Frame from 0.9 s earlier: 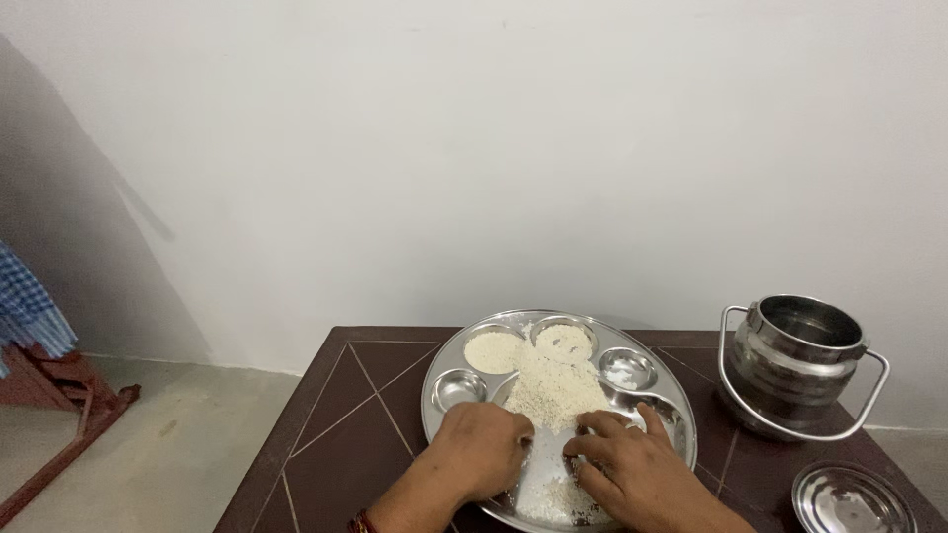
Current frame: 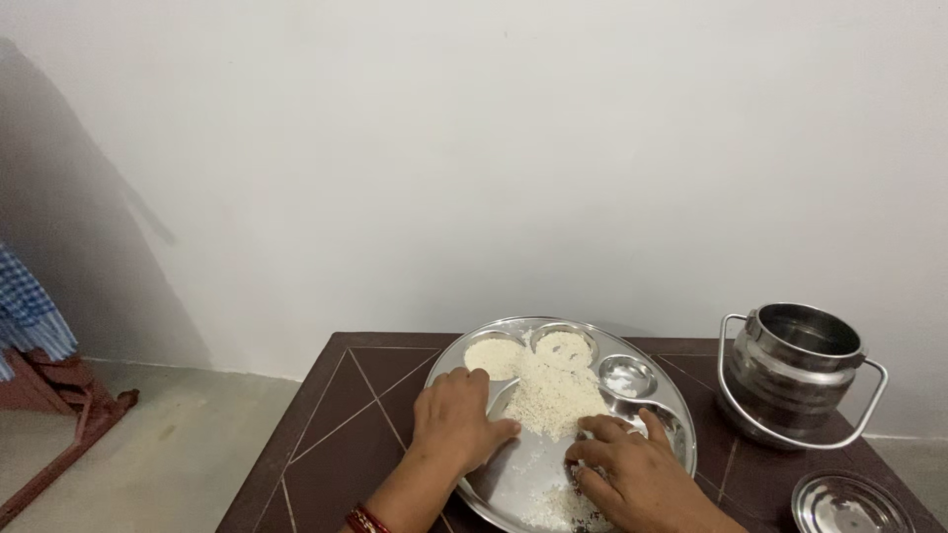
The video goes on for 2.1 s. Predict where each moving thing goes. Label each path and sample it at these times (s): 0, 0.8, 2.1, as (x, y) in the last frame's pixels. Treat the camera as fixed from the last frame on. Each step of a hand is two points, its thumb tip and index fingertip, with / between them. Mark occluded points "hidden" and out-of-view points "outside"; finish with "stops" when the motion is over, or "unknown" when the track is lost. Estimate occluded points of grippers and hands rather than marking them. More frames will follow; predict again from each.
left hand: (516, 434)/(477, 404) (520, 433)/(479, 399) (508, 452)/(515, 425)
right hand: (584, 471)/(572, 454) (588, 468)/(576, 453) (605, 460)/(572, 427)

